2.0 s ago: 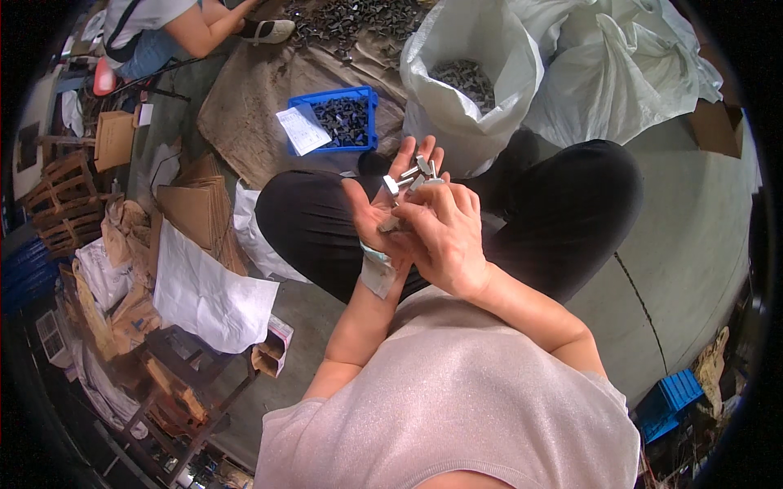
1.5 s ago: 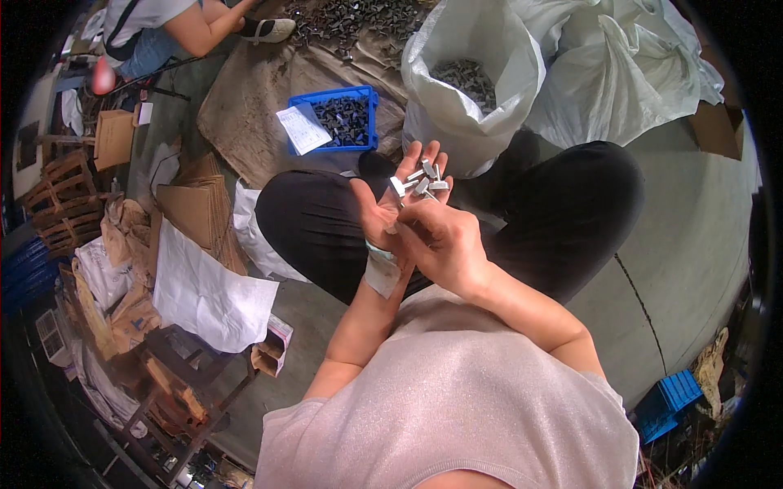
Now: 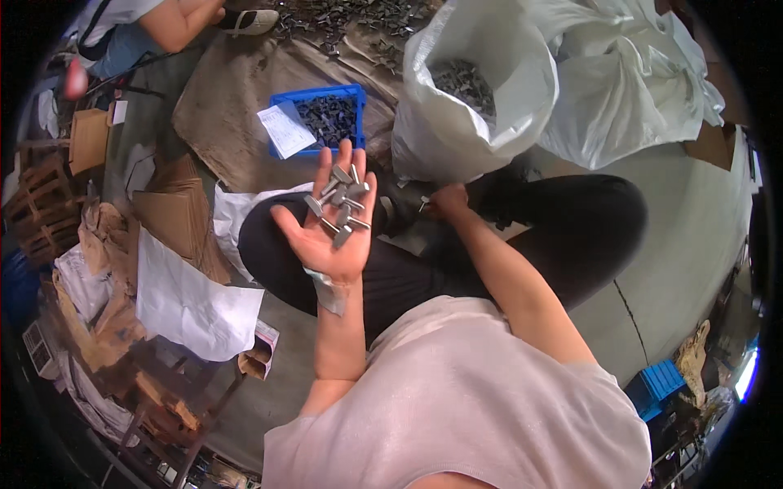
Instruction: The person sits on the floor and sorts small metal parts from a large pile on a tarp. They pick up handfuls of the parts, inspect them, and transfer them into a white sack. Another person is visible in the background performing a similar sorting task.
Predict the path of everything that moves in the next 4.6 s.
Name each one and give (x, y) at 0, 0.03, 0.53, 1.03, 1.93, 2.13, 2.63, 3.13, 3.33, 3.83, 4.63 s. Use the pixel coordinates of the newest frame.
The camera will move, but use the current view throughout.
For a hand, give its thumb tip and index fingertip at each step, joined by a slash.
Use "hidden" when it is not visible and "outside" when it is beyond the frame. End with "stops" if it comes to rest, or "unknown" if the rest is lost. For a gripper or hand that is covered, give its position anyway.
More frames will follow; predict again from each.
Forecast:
first handful of metal T-bolts: (340, 204) (342, 205) (344, 208) (346, 206) (369, 245) (370, 236) (394, 214) (419, 191) (417, 200) (409, 212) (410, 221)
single metal T-bolt: (423, 204) (419, 203) (378, 163) hidden hidden hidden hidden hidden hidden hidden hidden
left hand: (259, 209)/(323, 149) (261, 210)/(325, 150) (271, 210)/(333, 162) (272, 212)/(336, 160) (277, 247)/(358, 182) (282, 240)/(357, 178) (317, 239)/(340, 165) (297, 245)/(273, 176) (395, 249)/(317, 185) (416, 255)/(355, 193) (382, 248)/(369, 227)
right hand: (426, 196)/(428, 200) (422, 195)/(422, 199) (384, 156)/(383, 158) (385, 155)/(387, 148) (438, 218)/(430, 204) (437, 216)/(442, 183) (355, 205)/(347, 160) (466, 142)/(393, 132) (467, 147)/(385, 144) (454, 154)/(374, 163) (431, 163)/(366, 173)

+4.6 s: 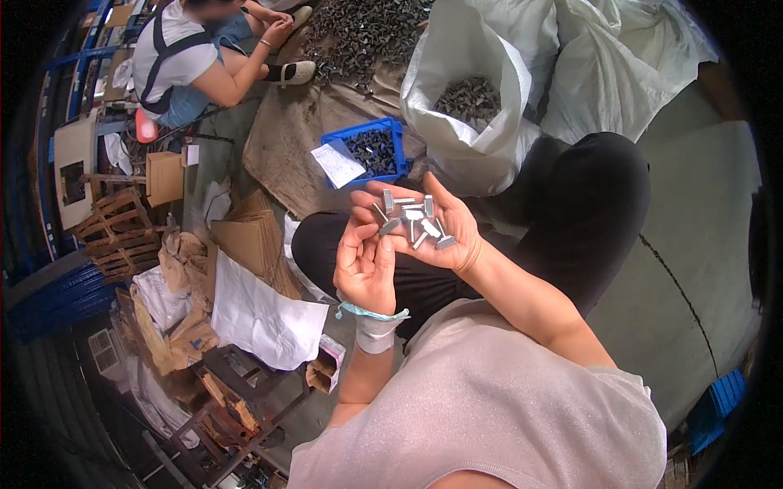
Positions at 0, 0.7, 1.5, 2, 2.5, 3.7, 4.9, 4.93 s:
left hand: (385, 242)/(373, 225) (306, 218)/(294, 200) (425, 168)/(423, 169) (419, 155)/(420, 159) (351, 130)/(345, 132) (439, 95)/(415, 67) (445, 70)/(431, 53) (445, 73)/(431, 56)
right hand: (428, 170)/(369, 184) (448, 61)/(456, 66) (492, 85)/(474, 63) (498, 83)/(485, 61) (514, 67)/(499, 48) (504, 46)/(510, 38) (527, 59)/(509, 45) (526, 59)/(508, 44)

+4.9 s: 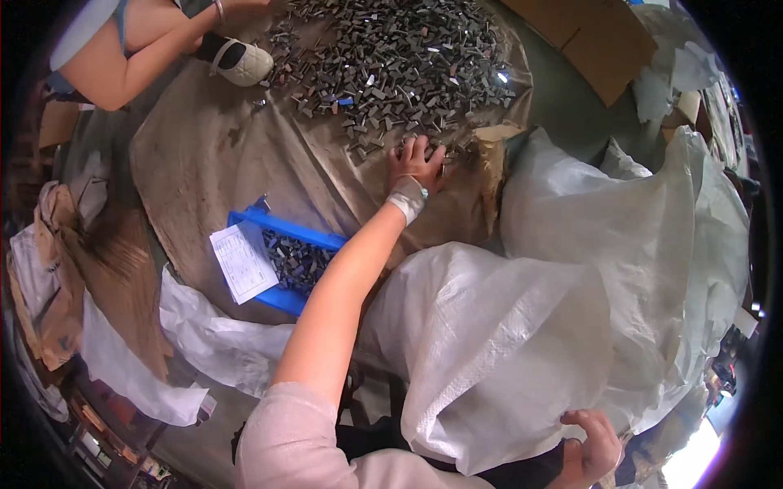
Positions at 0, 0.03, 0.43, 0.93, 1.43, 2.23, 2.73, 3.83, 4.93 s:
second handful of metal T-bolts: (417, 152) (417, 151) (419, 149) (413, 149) (398, 148) (389, 162) (381, 399) outside outside
left hand: (444, 175)/(443, 144) (441, 178)/(442, 148) (434, 166)/(435, 146) (427, 148)/(417, 135) (379, 131)/(397, 124) (369, 138)/(400, 118) (318, 401)/(394, 348) outside/(394, 485) (349, 487)/outside
right hand: (571, 442)/(577, 415) (571, 443)/(577, 416) (573, 442)/(579, 416) (569, 445)/(581, 422) (554, 451)/(568, 433) (523, 466)/(536, 462) (492, 476)/(499, 471) outside outside

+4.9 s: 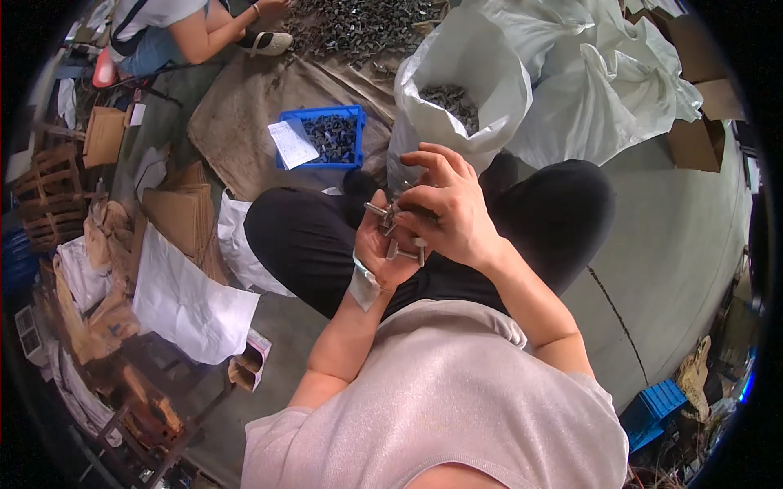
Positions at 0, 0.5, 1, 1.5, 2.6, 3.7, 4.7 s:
second handful of metal T-bolts: (394, 229) (402, 242) (405, 253) (400, 224) (381, 227) (367, 220) (371, 223)
left hand: (372, 194)/(412, 182) (378, 210)/(413, 201) (391, 203)/(435, 187) (354, 192)/(421, 177) (332, 206)/(387, 175) (314, 212)/(359, 173) (311, 216)/(366, 174)
right hand: (407, 220)/(407, 203) (403, 219)/(399, 202) (398, 219)/(389, 196) (442, 213)/(445, 199) (428, 227)/(429, 208) (415, 235)/(412, 211) (410, 216)/(433, 168)

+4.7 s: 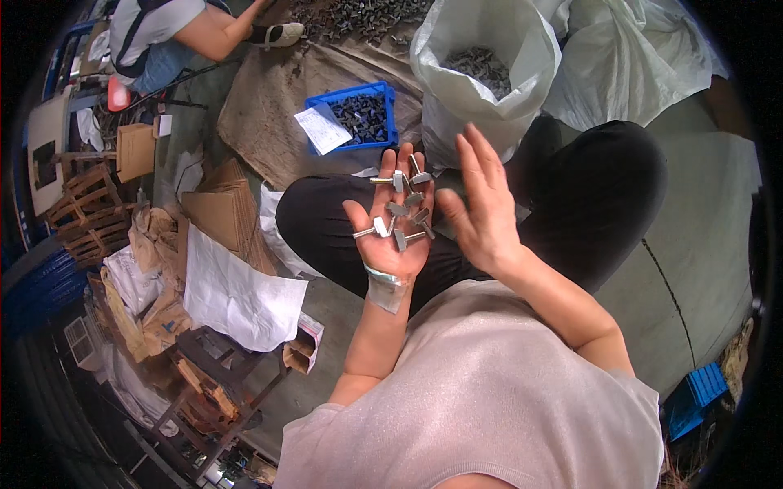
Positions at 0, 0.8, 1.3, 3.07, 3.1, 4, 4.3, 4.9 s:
second handful of metal T-bolts: (401, 205) (420, 169) (419, 181) (445, 163) (447, 161) hidden hidden hidden
left hand: (335, 204)/(392, 153) (316, 202)/(318, 150) (399, 213)/(356, 169) (355, 205)/(344, 186) (359, 204)/(347, 186) (316, 110)/(308, 95) (345, 38)/(344, 35) (439, 27)/(423, 5)
right hand: (443, 194)/(461, 140) (460, 118)/(390, 119) (452, 127)/(380, 138) (478, 110)/(403, 117) (481, 106)/(405, 113) (498, 1)/(485, 25) outside outside

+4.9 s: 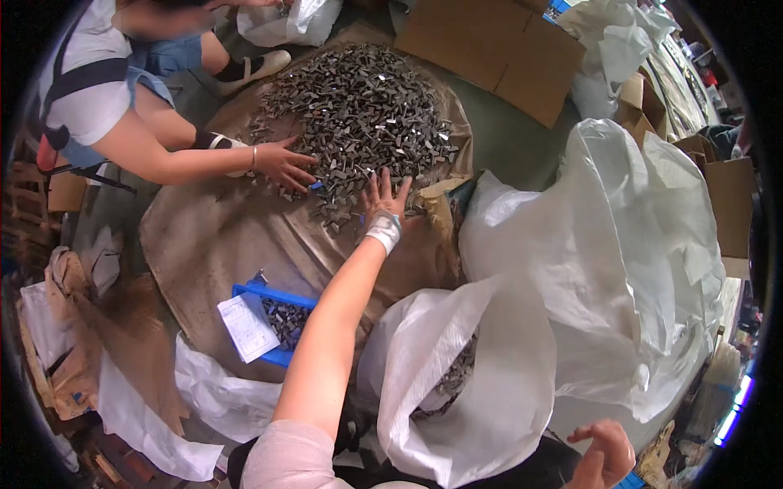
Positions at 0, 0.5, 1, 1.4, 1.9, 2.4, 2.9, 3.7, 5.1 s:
third handful of metal T-bolts: hidden (390, 206) (385, 206) (375, 209) (347, 210) (347, 210) (340, 208) (323, 212) (369, 482)
left hand: (414, 217)/(407, 180) (402, 224)/(404, 205) (403, 221)/(398, 202) (386, 216)/(381, 199) (337, 193)/(350, 190) (333, 197)/(347, 186) (317, 200)/(331, 184) (300, 195)/(310, 178) (345, 471)/(371, 467)
right hand: (595, 449)/(593, 427) (599, 438)/(591, 418) (589, 444)/(585, 423) (579, 445)/(580, 423) (570, 447)/(578, 431) (565, 444)/(571, 430) (566, 444)/(570, 431) (560, 439)/(564, 424) outside

